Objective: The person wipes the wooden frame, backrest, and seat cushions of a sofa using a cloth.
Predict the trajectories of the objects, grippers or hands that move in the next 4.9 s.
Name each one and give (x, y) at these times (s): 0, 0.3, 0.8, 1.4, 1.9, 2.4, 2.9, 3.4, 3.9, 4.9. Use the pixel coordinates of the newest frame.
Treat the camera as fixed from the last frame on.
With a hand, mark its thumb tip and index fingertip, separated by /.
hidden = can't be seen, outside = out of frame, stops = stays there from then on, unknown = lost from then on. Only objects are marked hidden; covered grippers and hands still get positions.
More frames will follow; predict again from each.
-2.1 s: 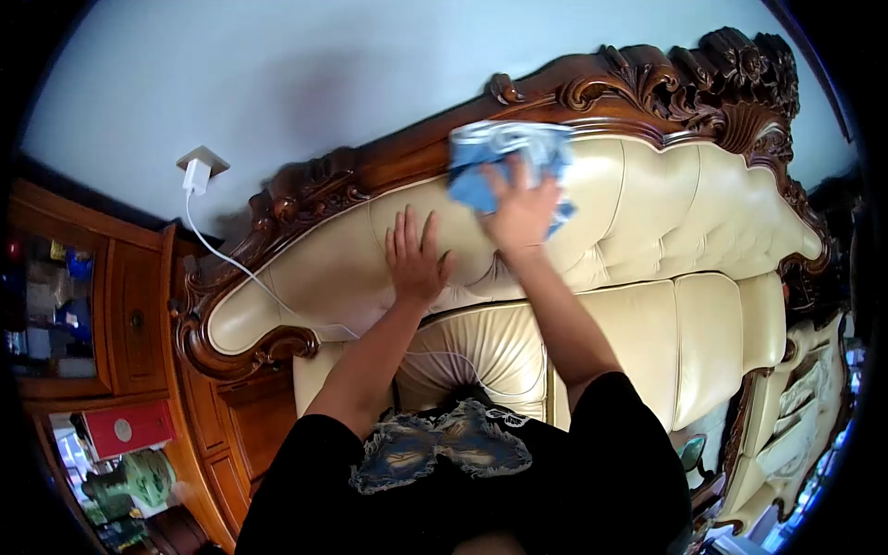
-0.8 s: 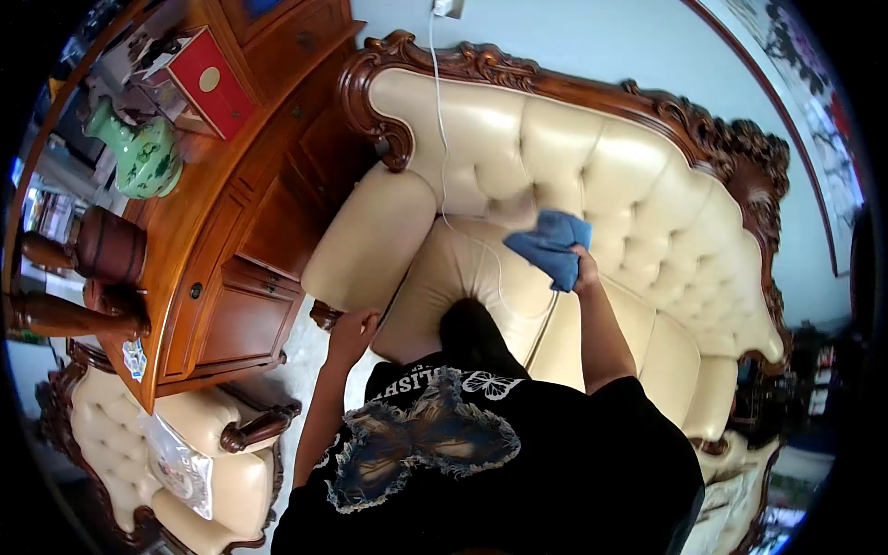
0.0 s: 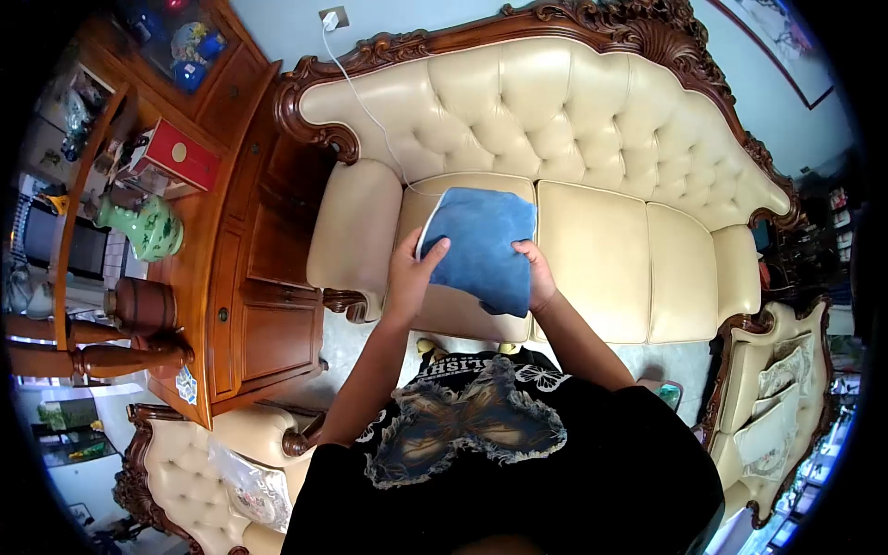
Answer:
blue cloth with white trim: (480, 246) (581, 273) (661, 335) (670, 316) (643, 331) (691, 328) (741, 301) (737, 243) (730, 133) (704, 110)
left hand: (449, 244)/(441, 230) (577, 254)/(571, 244) (666, 322)/(682, 315) (666, 258)/(676, 283) (637, 325)/(638, 299) (681, 332)/(693, 317) (745, 295)/(738, 288) (754, 241)/(752, 234) (664, 86)/(674, 80) (660, 79)/(668, 78)
right hand: (515, 244)/(483, 240) (601, 281)/(583, 259) (659, 339)/(661, 320) (684, 353)/(674, 343) (657, 350)/(660, 349) (691, 351)/(698, 338) (733, 316)/(754, 295) (729, 253)/(729, 250) (729, 144)/(734, 134) (696, 123)/(698, 104)

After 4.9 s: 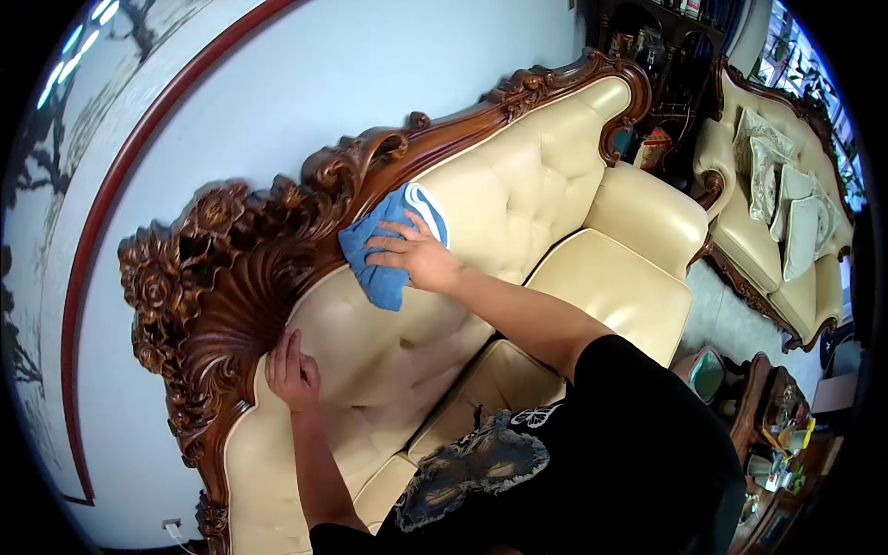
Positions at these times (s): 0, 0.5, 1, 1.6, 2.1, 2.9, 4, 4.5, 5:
blue cloth with white trim: (390, 243) (463, 168) (564, 107) (545, 116) (625, 88) (620, 157) (591, 48) (547, 68) (545, 67)
left hand: (295, 354)/(296, 333) (416, 229)/(411, 190) (437, 202)/(439, 175) (430, 207)/(437, 178) stops
right hand: (407, 278)/(371, 262) (460, 201)/(446, 172) (557, 124)/(552, 105) (533, 131)/(533, 113) (625, 95)/(613, 81) (622, 158)/(622, 149) (598, 49)/(598, 40) (548, 67)/(554, 61) (542, 73)/(534, 60)

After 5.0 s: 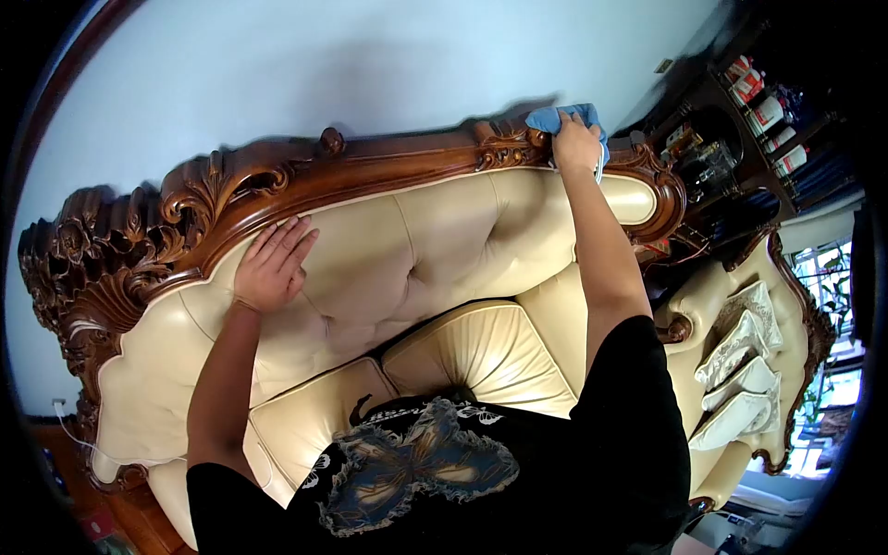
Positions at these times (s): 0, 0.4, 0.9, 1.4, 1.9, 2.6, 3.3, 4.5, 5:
blue cloth with white trim: (570, 128) (476, 135) (512, 169) (451, 186) (489, 192) (637, 198) (581, 254) (566, 133) (398, 148)
right hand: (561, 133)/(562, 111) (460, 152)/(464, 123) (520, 205)/(498, 175) (441, 204)/(449, 168) (484, 220)/(472, 187) (635, 211)/(626, 183) (571, 262)/(589, 241) (559, 137)/(564, 115) (393, 172)/(381, 131)

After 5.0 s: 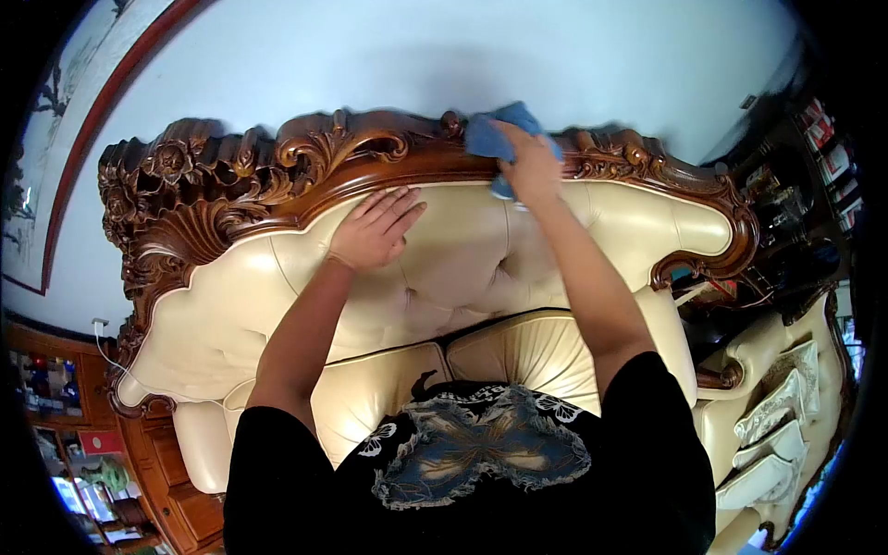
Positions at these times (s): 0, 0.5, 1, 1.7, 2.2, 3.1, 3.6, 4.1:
blue cloth with white trim: (511, 142) (491, 147) (405, 194) (493, 197) (594, 199) (635, 204) (647, 206) (526, 145)
left hand: (399, 233)/(421, 203) (400, 235)/(421, 204) (396, 234)/(395, 208) (393, 228)/(400, 203) (393, 227)/(403, 202) (390, 227)/(401, 204) stops
right hand: (504, 163)/(497, 123) (479, 163)/(483, 125) (405, 219)/(376, 181) (488, 230)/(474, 184) (590, 222)/(577, 188) (630, 229)/(619, 196) (650, 203)/(659, 192) (526, 150)/(535, 127)

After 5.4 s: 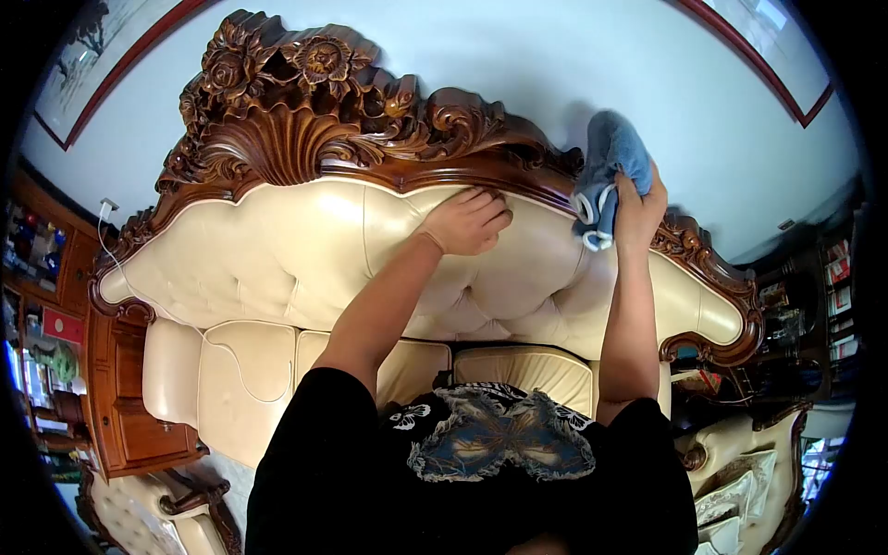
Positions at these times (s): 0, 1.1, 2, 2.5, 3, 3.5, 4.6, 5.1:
blue cloth with white trim: (609, 173) (468, 118) (468, 126) (553, 146) (467, 185) (402, 184) (651, 259) (720, 310)
left hand: (494, 229)/(504, 215) (494, 231)/(508, 215) (492, 235)/(506, 216) (495, 231)/(504, 217) (495, 220)/(503, 191) (490, 236)/(507, 215) (495, 232)/(519, 213) (497, 227)/(521, 211)
right hand: (608, 183)/(620, 143) (455, 135)/(427, 100) (466, 152)/(439, 120) (555, 144)/(572, 112) (436, 221)/(421, 192) (385, 205)/(356, 187) (638, 261)/(643, 240) (710, 318)/(715, 296)

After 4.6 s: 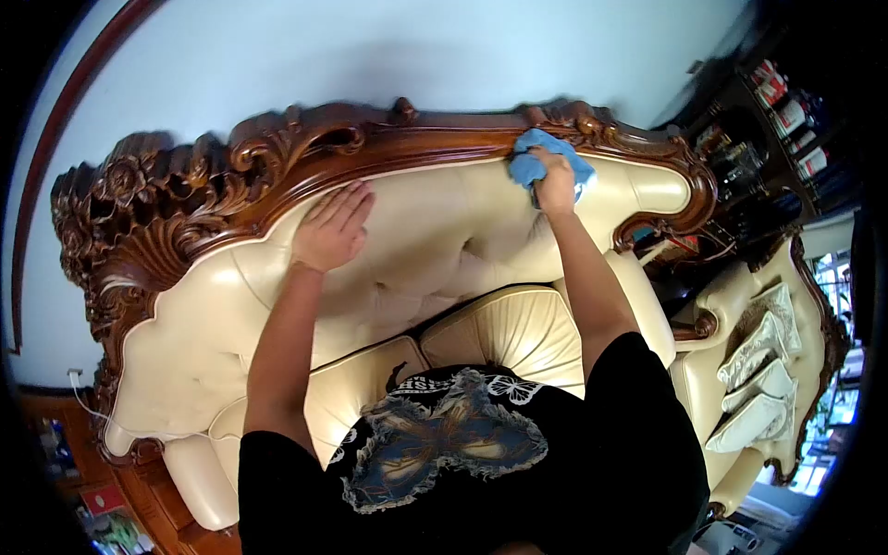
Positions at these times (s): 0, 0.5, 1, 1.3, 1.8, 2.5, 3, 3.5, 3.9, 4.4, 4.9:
blue cloth with white trim: (549, 164) (655, 180) (555, 174) (605, 173) (665, 203) (612, 265) (640, 240) (545, 175) (405, 207) (377, 257) (406, 246)
left hand: (357, 226)/(369, 196) (355, 222)/(370, 194) (357, 220)/(372, 193) (359, 221)/(374, 194) (354, 220)/(372, 193) (354, 221)/(370, 193) (357, 222)/(371, 194) (354, 224)/(368, 194) (347, 215)/(344, 188) (274, 232)/(265, 214) (313, 239)/(289, 212)
right hand: (537, 172)/(530, 149) (647, 193)/(643, 169) (541, 186)/(547, 163) (593, 190)/(589, 164) (649, 212)/(668, 189) (616, 264)/(613, 253) (648, 235)/(659, 229) (532, 174)/(535, 150) (393, 224)/(391, 185) (392, 224)/(380, 220) (435, 219)/(417, 211)

